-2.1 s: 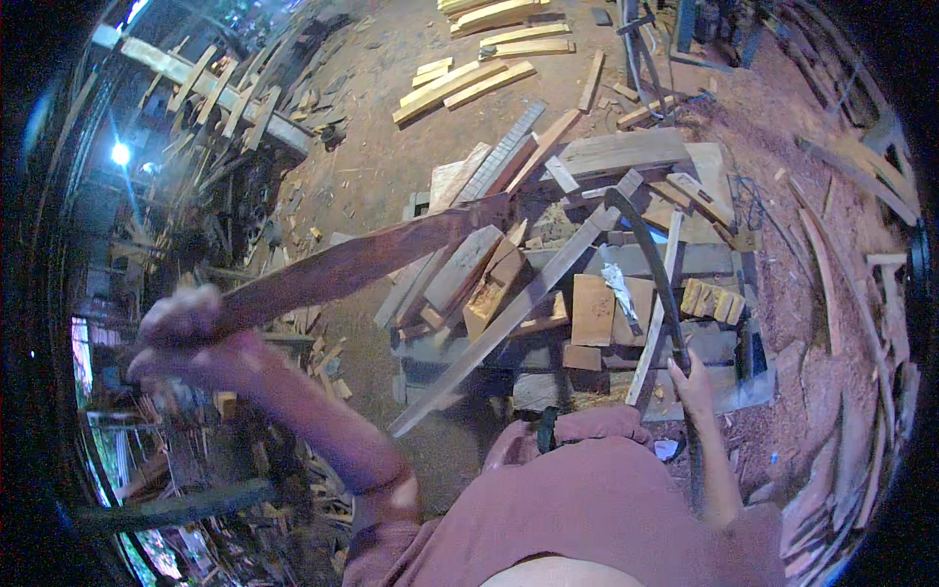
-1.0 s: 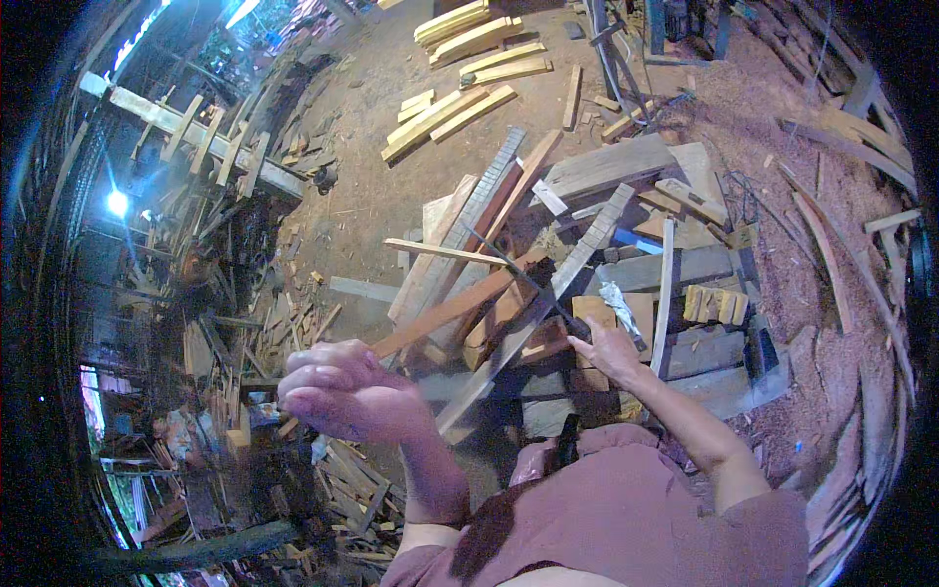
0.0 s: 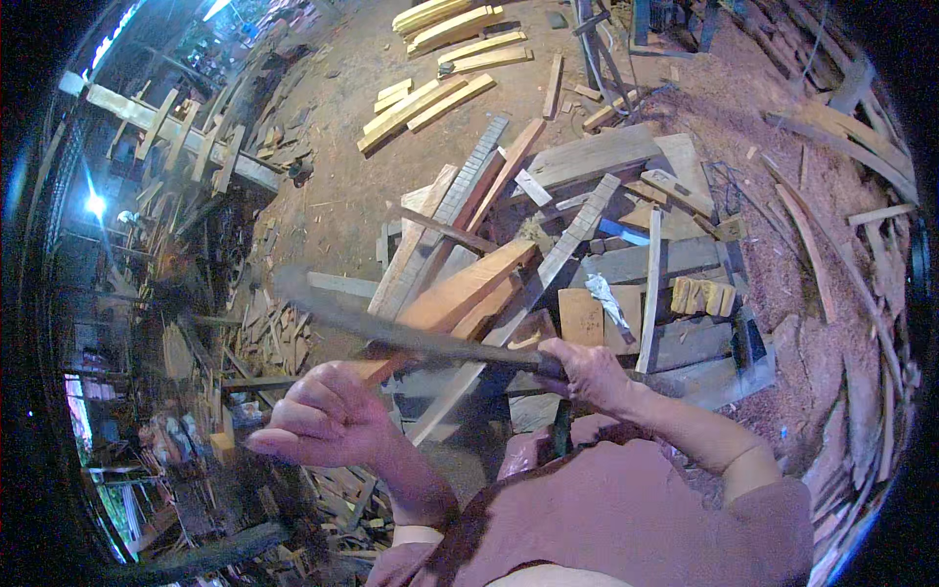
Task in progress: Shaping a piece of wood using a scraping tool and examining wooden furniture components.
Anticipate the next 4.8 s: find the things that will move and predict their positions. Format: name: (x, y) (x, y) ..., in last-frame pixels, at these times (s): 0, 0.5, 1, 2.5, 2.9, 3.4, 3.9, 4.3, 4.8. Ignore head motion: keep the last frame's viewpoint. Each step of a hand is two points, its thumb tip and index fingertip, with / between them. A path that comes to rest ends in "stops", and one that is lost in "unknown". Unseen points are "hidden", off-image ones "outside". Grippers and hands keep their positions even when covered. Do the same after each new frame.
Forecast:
long curved orange-brown wood piece: (448, 302) (444, 305) (466, 308) (443, 274) (435, 287) (484, 301) (471, 353) (632, 187) (652, 200)
long-handled machete: (469, 351) (489, 323) (532, 273) (666, 248) (699, 251) (695, 297) stops
left hand: (244, 446)/(327, 433) (247, 445)/(333, 432) (285, 476)/(360, 458) (206, 397)/(277, 384) (190, 402)/(256, 390) (113, 400)/(155, 408) (223, 336)/(251, 353) (406, 351)/(396, 345) (501, 453)/(502, 453)
right hand: (543, 376)/(545, 343) (556, 356)/(561, 331) (575, 323)/(583, 304) (663, 292)/(678, 281) (695, 277)/(711, 267) (632, 312)/(657, 250) (642, 364)/(633, 332) (676, 317)/(690, 296) (672, 270)/(693, 244)

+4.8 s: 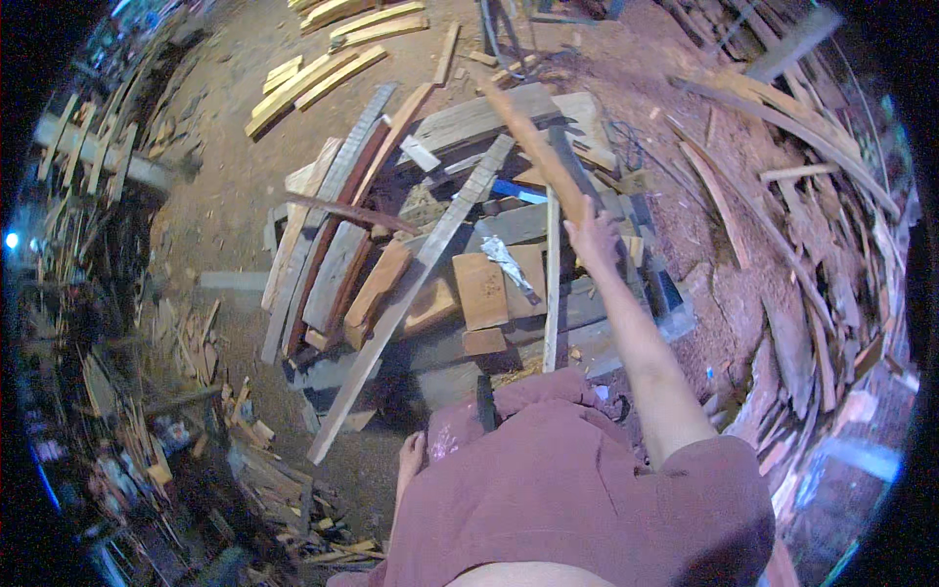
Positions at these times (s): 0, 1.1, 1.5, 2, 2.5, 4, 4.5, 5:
wooden-handled chisel: hidden (678, 270) (547, 336) (375, 410) (370, 395) (363, 351) (364, 359) (244, 367)
short yellow mortised block: (428, 305) (428, 305) (428, 305) (426, 305) (458, 363) (496, 297) (531, 304) (515, 214)
long grey plank: (411, 282) (411, 282) (411, 282) (411, 282) (394, 307) (431, 331) stops
angled orange-brown mortised block: (377, 291) (377, 291) (377, 291) (377, 291) (377, 291) (377, 291) (382, 312) (379, 318)
left hand: (422, 435)/(424, 434) (408, 397)/(410, 393) (544, 358)/(536, 313) (390, 406)/(375, 404) (382, 395)/(370, 389) (372, 346)/(345, 325) (374, 343)/(371, 342) (245, 340)/(248, 344)
right hand: (569, 225)/(590, 197) (680, 298)/(692, 280) (548, 355)/(548, 326) (444, 319)/(436, 305) (496, 350)/(483, 347) (535, 311)/(532, 296) (563, 321)/(562, 306) (529, 236)/(532, 221)

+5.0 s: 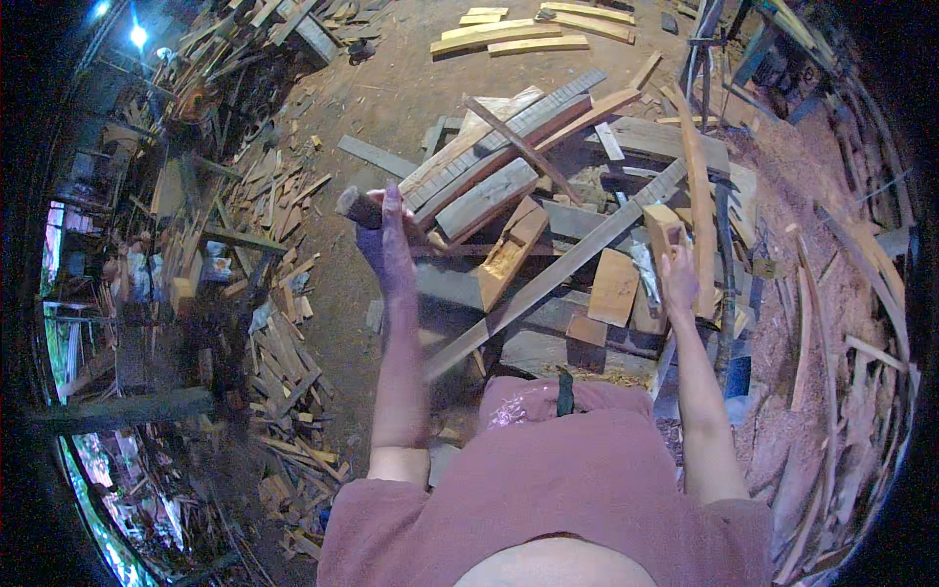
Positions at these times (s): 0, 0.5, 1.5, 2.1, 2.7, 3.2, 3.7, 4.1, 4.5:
wooden-handled chisel: (379, 216) (455, 231) (474, 285) (502, 296) (512, 288) (492, 261) (455, 216) (512, 196) (552, 196)
flat grey-faced wooden block: (486, 201) (486, 201) (486, 201) (492, 195) (561, 208) (618, 332) (604, 309) (618, 284) (742, 136)
left hand: (399, 192)/(394, 199) (469, 214)/(464, 224) (492, 273)/(487, 273) (517, 285)/(502, 279) (526, 282)/(511, 276) (513, 255)/(502, 255) (476, 207)/(476, 214) (530, 200)/(519, 191) (563, 202)/(551, 189)
right hand: (666, 260)/(674, 250) (690, 321)/(698, 310) (693, 284)/(716, 260) (504, 214)/(474, 194) (545, 189)/(557, 192) (644, 324)/(615, 330) (630, 329)/(606, 337) (630, 306)/(630, 292) (685, 210)/(705, 181)

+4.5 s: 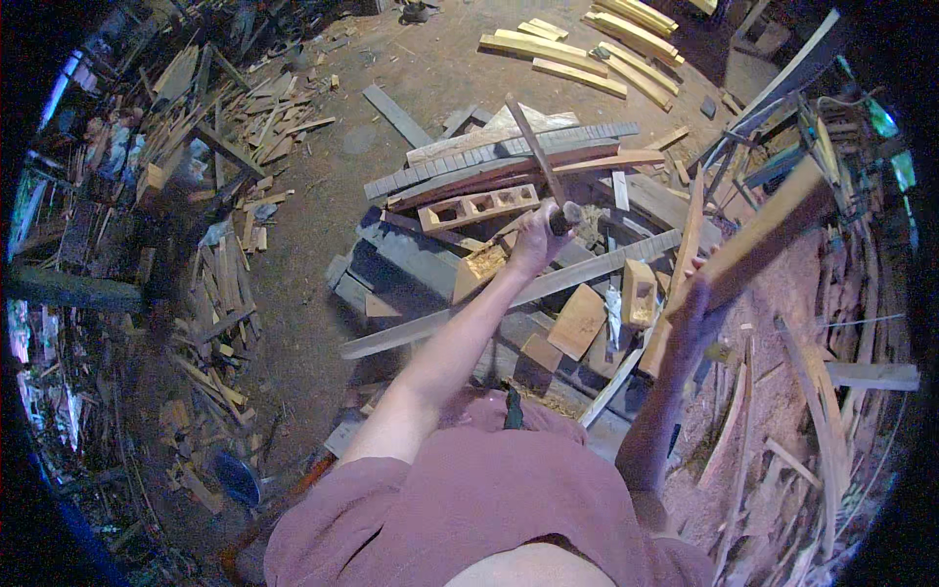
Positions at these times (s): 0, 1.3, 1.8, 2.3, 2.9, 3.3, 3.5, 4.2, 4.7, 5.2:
wooden-handled chisel: (560, 220) (566, 231) (562, 231) (405, 205) (452, 198) (495, 181) (518, 183) hidden hidden (463, 207)
flat grey-faced wooden block: (760, 238) (741, 232) (606, 255) (665, 339) (538, 77) (640, 115) (642, 116) (417, 173) (513, 140) (620, 186)
left hand: (568, 229)/(562, 213) (581, 242)/(575, 225) (570, 247)/(571, 231) (413, 181)/(415, 189) (476, 189)/(473, 197) (515, 176)/(511, 180) (538, 185)/(534, 186) (521, 214)/(518, 191) (523, 203)/(527, 182) (488, 215)/(483, 205)
right hand: (684, 278)/(708, 261) (644, 271)/(664, 253) (605, 301)/(631, 268) (638, 375)/(665, 364) (576, 216)/(612, 128) (637, 250)/(692, 177) (638, 248)/(693, 173) (516, 216)/(492, 175) (548, 201)/(518, 150) (587, 265)/(640, 226)

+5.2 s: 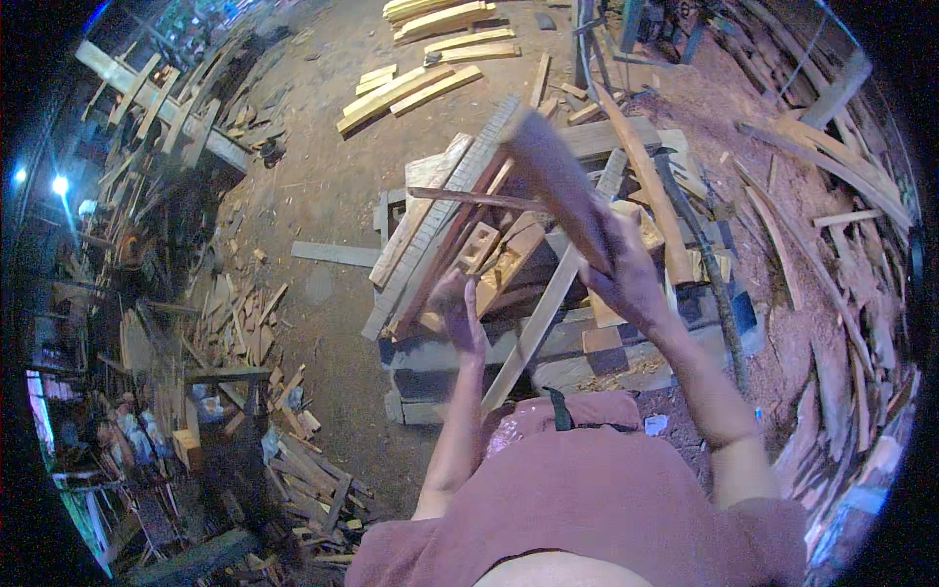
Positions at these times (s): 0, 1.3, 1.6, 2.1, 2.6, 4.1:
wooden-handled chisel: (452, 291) hidden (486, 290) (520, 252) (558, 233) (459, 262)
flat grey-faced wooden block: (560, 188) (448, 343) (536, 230) (664, 279) (609, 236) (603, 228)
left hand: (476, 280)/(465, 274) (507, 291)/(502, 274) (504, 284)/(490, 272) (534, 254)/(523, 240) (587, 236)/(571, 219) (469, 242)/(464, 251)
right hand: (584, 263)/(599, 199) (545, 335)/(507, 320) (580, 298)/(565, 246) (659, 320)/(682, 281) (629, 279)/(642, 239) (622, 281)/(628, 226)

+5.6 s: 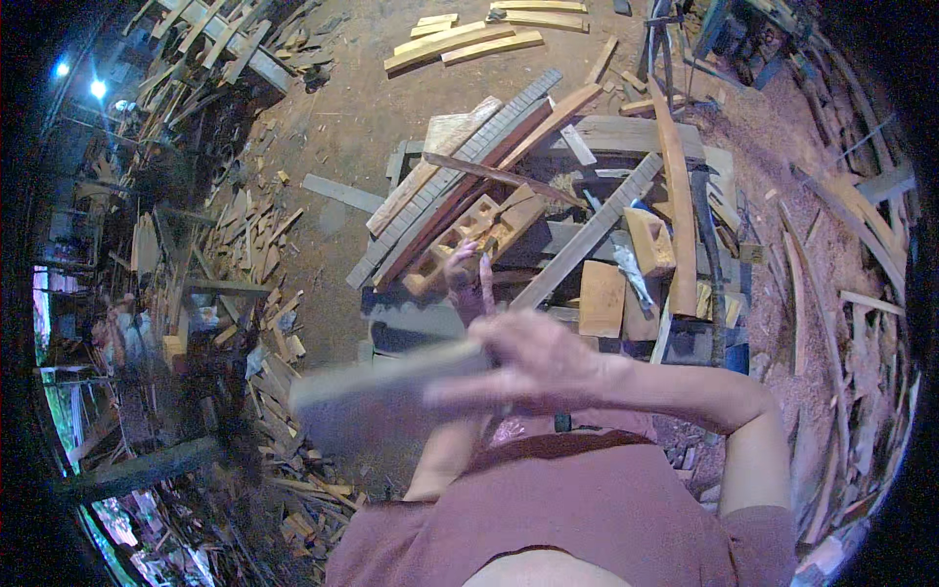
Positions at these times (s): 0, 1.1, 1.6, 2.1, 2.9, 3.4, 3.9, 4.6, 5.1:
wooden-handled chisel: (465, 271) (439, 282) (426, 280) (456, 272) (462, 275) (442, 269) (457, 262) (464, 254) (465, 256)
flat grey-faced wooden block: (399, 390) (644, 241) (498, 273) (403, 346) (438, 343) (531, 324) (411, 364) (446, 289) (433, 301)
left hand: (483, 271)/(471, 265) (439, 280)/(431, 271) (443, 286)/(438, 275) (465, 299)/(463, 286) (459, 304)/(460, 290) (440, 276)/(433, 265) (451, 289)/(448, 270) (461, 284)/(452, 264) (469, 296)/(456, 276)
right hand: (496, 369)/(446, 390) (636, 307)/(665, 252) (545, 359)/(532, 299) (473, 348)/(413, 351) (513, 340)/(465, 335) (569, 387)/(558, 332) (492, 389)/(446, 370) (494, 316)/(453, 305) (499, 330)/(463, 306)

